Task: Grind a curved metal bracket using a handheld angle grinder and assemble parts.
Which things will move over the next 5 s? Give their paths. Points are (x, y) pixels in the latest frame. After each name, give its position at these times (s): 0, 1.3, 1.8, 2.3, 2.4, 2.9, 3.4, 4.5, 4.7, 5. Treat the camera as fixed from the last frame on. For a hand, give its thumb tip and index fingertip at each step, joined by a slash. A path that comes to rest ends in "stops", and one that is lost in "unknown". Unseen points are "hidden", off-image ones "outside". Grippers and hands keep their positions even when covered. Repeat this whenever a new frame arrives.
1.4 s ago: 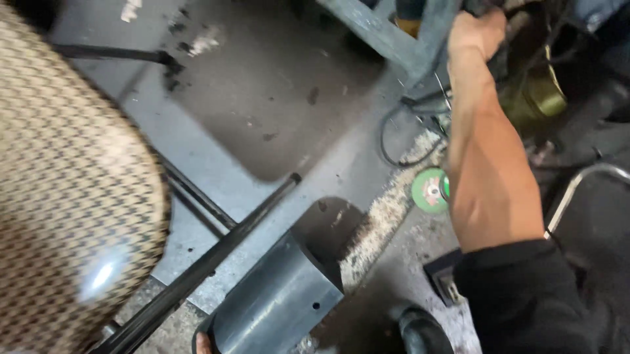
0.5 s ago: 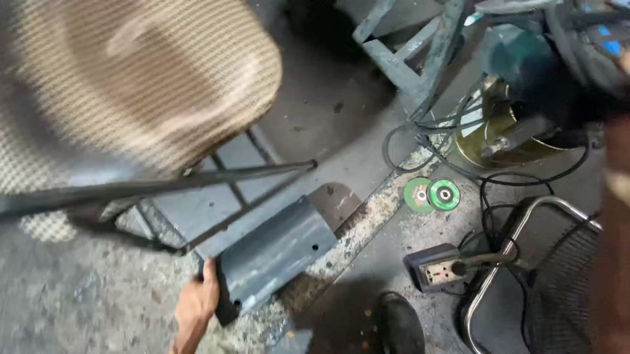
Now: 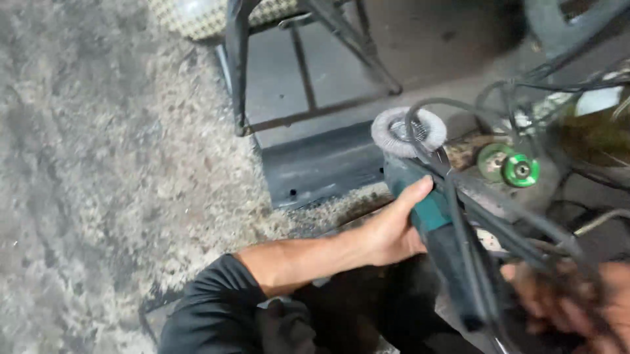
teal angle grinder with flap disc: (428, 202) (250, 233) (181, 253) (192, 232) (192, 218) (217, 214) (261, 241) hidden hidden (197, 230)
black power cord with plug: hidden (400, 249) (352, 250) (288, 250) (314, 248) (305, 271) (310, 239) (434, 219) (428, 218) (406, 228)
left hand: (423, 179)/(458, 205) (245, 267)/(226, 233) (194, 245)/(191, 243) (197, 234)/(199, 228) (203, 224)/(211, 214) (243, 239)/(244, 221) (283, 267)/(271, 242) unknown

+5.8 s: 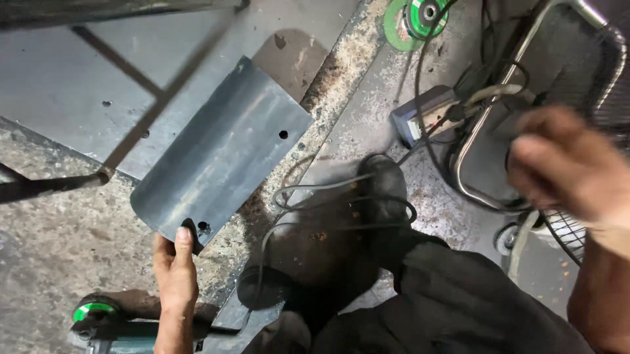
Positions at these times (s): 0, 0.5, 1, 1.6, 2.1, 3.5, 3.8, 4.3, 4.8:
teal angle grinder with flap disc: (128, 336) (128, 336) (128, 336) (128, 336) outside (317, 196) (304, 189) (283, 225) (283, 210)
black power cord with plug: (374, 175) (374, 182) (368, 185) (337, 190) (337, 188) (344, 151) stops
left hand: (184, 231)/(178, 218) (180, 238)/(179, 224) (183, 253)/(172, 242) (138, 318)/(117, 328) (165, 332)/(159, 338) (345, 295)/(344, 229) (359, 289)/(354, 245) (295, 297)/(297, 220) (285, 272)/(307, 215)
right hand: (521, 135)/(519, 130) (455, 133)/(462, 121) (451, 130)/(462, 116) (443, 131)/(449, 118) (416, 117)/(421, 107) (286, 225)/(277, 189) (278, 255)/(272, 229) (290, 258)/(280, 222) (317, 258)/(289, 212)

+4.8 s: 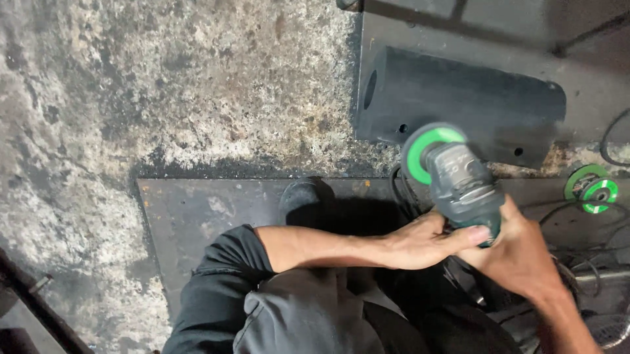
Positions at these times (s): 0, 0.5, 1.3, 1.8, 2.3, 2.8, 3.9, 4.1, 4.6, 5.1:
teal angle grinder with flap disc: (463, 192) (452, 193) (447, 189) (452, 188) (447, 186) (456, 192) (441, 193) (428, 180) (421, 175) (415, 185)
left hand: (481, 235)/(484, 216) (468, 231)/(473, 224) (465, 226)/(471, 222) (466, 225)/(473, 219) (466, 224)/(473, 218) (472, 229)/(479, 220) (461, 232)/(465, 230) (451, 220)/(458, 219) (446, 216)/(456, 210) (441, 226)/(450, 222)
right hand: (455, 245)/(473, 199) (445, 239)/(464, 198) (444, 235)/(462, 195) (445, 236)/(466, 196) (446, 234)/(464, 193) (452, 239)/(471, 195) (444, 241)/(456, 193) (436, 227)/(444, 175) (431, 222)/(441, 171) (426, 232)/(443, 186)

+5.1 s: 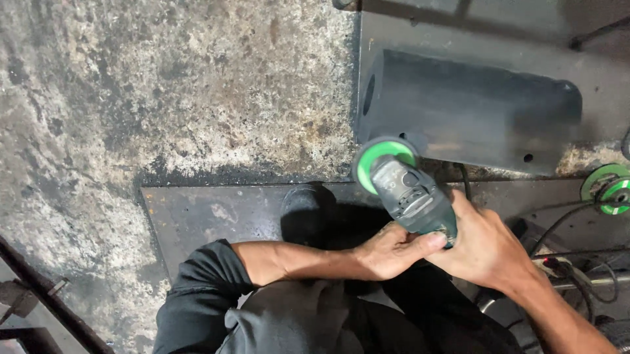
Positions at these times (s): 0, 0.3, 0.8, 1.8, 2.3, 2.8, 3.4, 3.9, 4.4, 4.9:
teal angle grinder with flap disc: (413, 197) (418, 202) (422, 203) (548, 222) (535, 221) (530, 227) (500, 211) (473, 205) stops
left hand: (438, 241)/(449, 235) (441, 245)/(451, 242) (443, 249)/(454, 244) (454, 317)/(482, 258) (448, 302)/(490, 260) (447, 334)/(465, 232) (436, 287)/(433, 239) (429, 278)/(417, 226) (430, 275)/(415, 225) (431, 280)/(414, 227)
right hand: (424, 246)/(442, 197) (426, 249)/(443, 200) (428, 251)/(443, 202) (541, 249)/(527, 195) (530, 250)/(511, 196) (550, 254)/(513, 204) (493, 254)/(465, 202) (464, 244)/(442, 198) (471, 245)/(445, 195) (471, 246)/(446, 196)

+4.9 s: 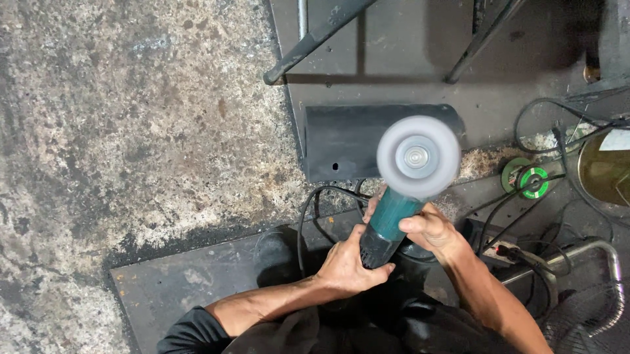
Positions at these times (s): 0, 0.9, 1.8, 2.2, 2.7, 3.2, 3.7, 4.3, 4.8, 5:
teal angle grinder with flap disc: (402, 197) (401, 196) (401, 196) (401, 196) (401, 195) (401, 196) (401, 196) (403, 211) (292, 238) (271, 235)
left hand: (391, 271)/(369, 231) (390, 271)/(369, 230) (389, 271)/(369, 232) (389, 271)/(368, 231) (390, 271)/(369, 232) (389, 270)/(369, 231) (389, 270)/(368, 231) (357, 247)/(366, 225) (243, 197)/(294, 201) (232, 206)/(262, 194)
right hand: (404, 225)/(379, 194) (402, 224)/(378, 195) (400, 224)/(377, 195) (401, 224)/(377, 196) (401, 224)/(377, 194) (402, 224)/(377, 195) (401, 224)/(378, 195) (412, 236)/(377, 208) (308, 249)/(306, 247) (289, 239)/(305, 203)

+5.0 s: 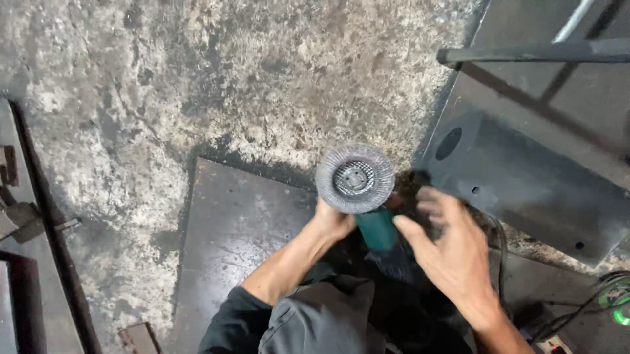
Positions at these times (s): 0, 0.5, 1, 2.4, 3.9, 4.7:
teal angle grinder with flap disc: (369, 208) (377, 207) (371, 203) (363, 205) (371, 199) (363, 189)
left hand: (347, 160)/(381, 165) (351, 182)/(368, 171) (350, 199)/(359, 178) (347, 191)/(365, 178) (354, 199)/(366, 180) (333, 163)/(367, 165)
right hand: (393, 225)/(422, 199) (401, 189)/(398, 175) (395, 173)/(386, 172) (401, 148)/(394, 166) (411, 155)/(396, 149) (390, 171)/(402, 146)

